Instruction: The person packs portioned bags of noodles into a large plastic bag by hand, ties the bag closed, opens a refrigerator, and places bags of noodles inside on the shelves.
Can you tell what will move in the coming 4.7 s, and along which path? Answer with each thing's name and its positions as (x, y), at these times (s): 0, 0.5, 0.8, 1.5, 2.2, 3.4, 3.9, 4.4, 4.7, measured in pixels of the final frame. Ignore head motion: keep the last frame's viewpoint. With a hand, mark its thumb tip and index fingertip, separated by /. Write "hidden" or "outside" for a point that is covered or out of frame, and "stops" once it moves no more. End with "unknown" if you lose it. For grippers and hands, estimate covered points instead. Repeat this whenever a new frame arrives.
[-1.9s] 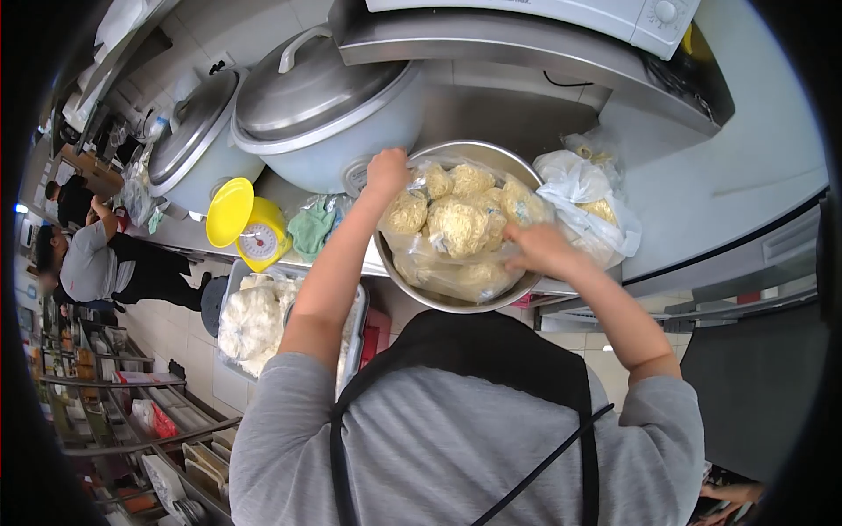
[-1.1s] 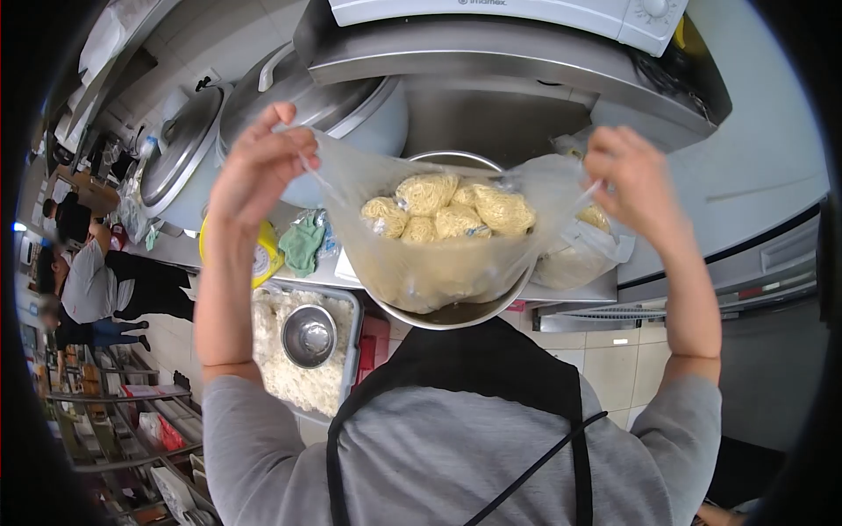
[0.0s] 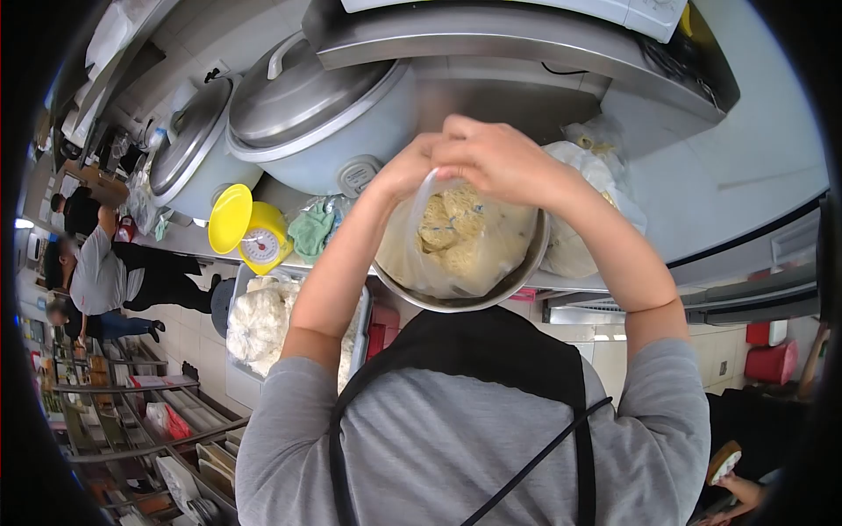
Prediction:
large clear bag of noodle portions: (457, 239) (453, 238) (452, 235) (454, 231) (467, 220) (461, 229) stops
left hand: (464, 168)/(472, 151) (447, 212)/(457, 202) (437, 193)/(443, 190) (431, 173)/(434, 162) (419, 122)/(423, 128) (435, 207)/(442, 202) (446, 187)/(448, 171) (453, 194)/(454, 197) (454, 196)/(456, 195)
right hand: (442, 181)/(448, 178) (451, 182)/(452, 186) (468, 179)/(469, 171) (454, 217)/(462, 220) (521, 278)/(529, 277) (451, 192)/(457, 198) (457, 189)/(457, 191) (458, 203)/(466, 184) (468, 204)/(461, 190)

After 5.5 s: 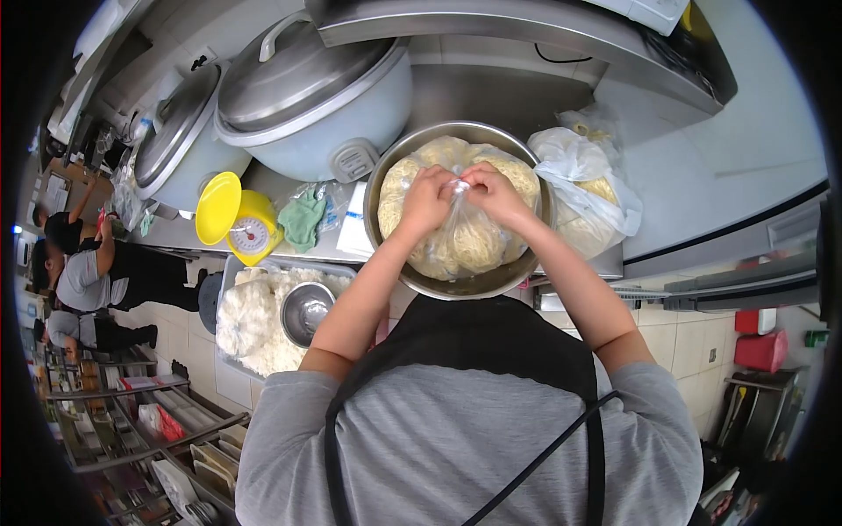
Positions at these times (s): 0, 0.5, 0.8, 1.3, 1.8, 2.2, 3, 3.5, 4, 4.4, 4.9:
glass refrigerator door: (704, 283) (704, 283) (704, 283) (718, 288) (713, 290) (743, 378) (734, 398) (729, 407) (763, 410) (764, 410) (752, 408)
clear rectangular container of yellow food: hidden hidden hidden hidden hidden (749, 375) (672, 277) (697, 324) (774, 388) hidden hidden
left hand: (450, 187)/(456, 183) (434, 162)/(446, 160) (435, 150)/(446, 144) (414, 148)/(417, 122) (682, 204)/(685, 184) (633, 250)/(635, 242) (643, 265)/(627, 253) (647, 314)/(646, 309) (728, 364)/(730, 359) unknown
right hand: (465, 191)/(461, 185) (471, 197)/(461, 199) (468, 207)/(462, 202) (777, 233)/(791, 225) (793, 244)/(797, 249) unknown

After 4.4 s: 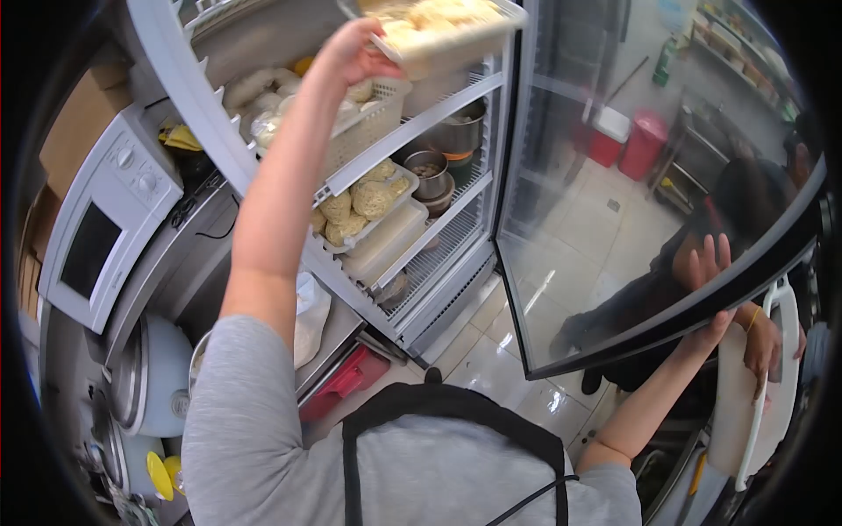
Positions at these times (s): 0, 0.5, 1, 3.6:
glass refrigerator door: (638, 197) (631, 202) (600, 250) (599, 222)
clear rectangular container of yellow food: (441, 29) (384, 19) hidden hidden
left hand: (385, 29)/(397, 34) outside (532, 79)/(533, 70) (444, 326)/(435, 316)
right hand: (726, 312)/(735, 245) (728, 328)/(741, 274) (664, 352)/(678, 324) (623, 325)/(631, 332)

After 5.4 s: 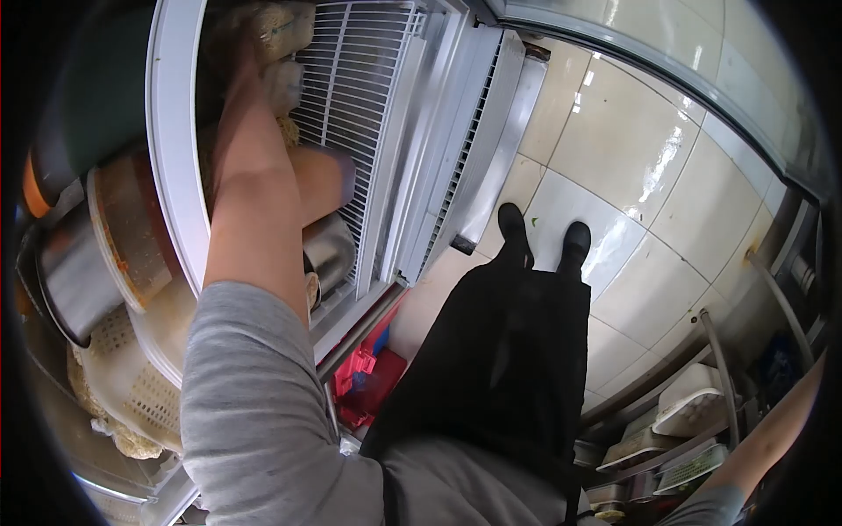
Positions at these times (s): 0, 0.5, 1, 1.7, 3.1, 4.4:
small clear bag of noodles: hidden (304, 62) (535, 316) (620, 281) outside (240, 479)
small clear bag of noodles: (282, 89) (282, 89) (282, 89) (277, 80) outside (267, 499)

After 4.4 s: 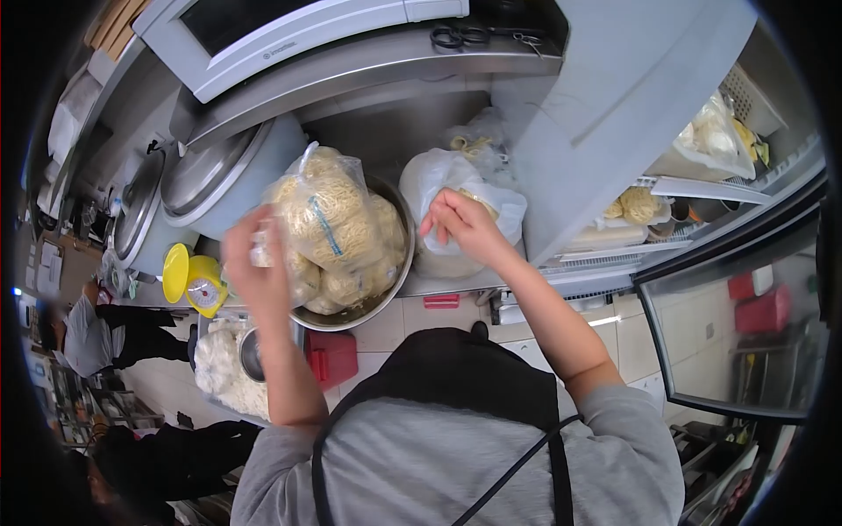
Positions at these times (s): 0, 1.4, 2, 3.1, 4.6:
white plastic bag of noodles: (460, 213) (473, 245) (477, 256) (643, 319) (614, 193)
left hand: (277, 222)/(269, 209) (467, 237)/(483, 205) (505, 235)/(513, 239) (655, 323)/(651, 322) (619, 202)/(635, 202)
right hand: (431, 213)/(431, 219) (520, 227)/(515, 224) (529, 293)/(541, 285) (629, 338)/(628, 344) (594, 387)/(593, 387)

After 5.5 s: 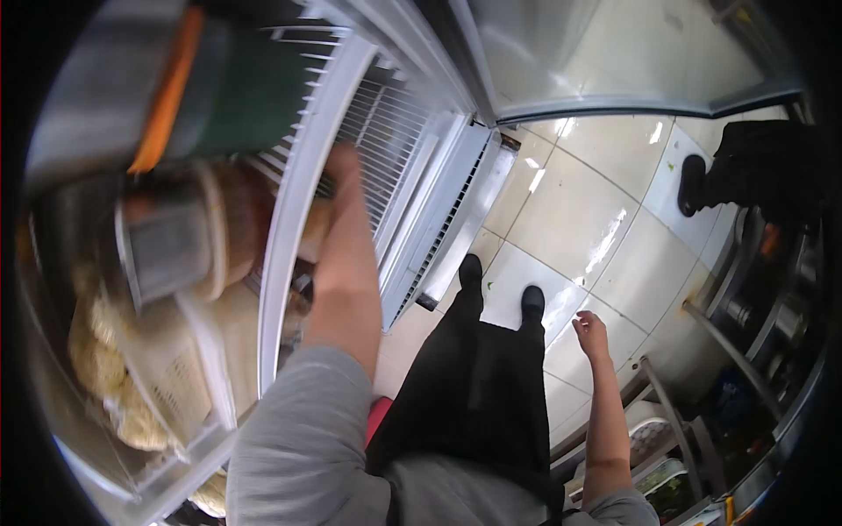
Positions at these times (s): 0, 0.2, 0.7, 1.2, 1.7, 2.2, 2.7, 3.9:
small clear bag of noodles: (209, 488) (209, 488) (209, 488) (209, 488) (210, 489) outside (480, 398) (528, 223)
small clear bag of noodles: (240, 505) (240, 505) (240, 505) (240, 505) (233, 500) (231, 506) (279, 519) (422, 277)
left hand: (346, 141)/(309, 131) (425, 248)/(406, 207) (330, 507)/(317, 494) outside (223, 506)/(225, 505) (222, 515)/(221, 513) outside (390, 296)/(382, 282)
right hand: (575, 322)/(579, 316) (577, 327)/(581, 314) (504, 421)/(498, 403) outside (188, 498)/(189, 493) outside (454, 414)/(477, 420) (570, 247)/(570, 247)

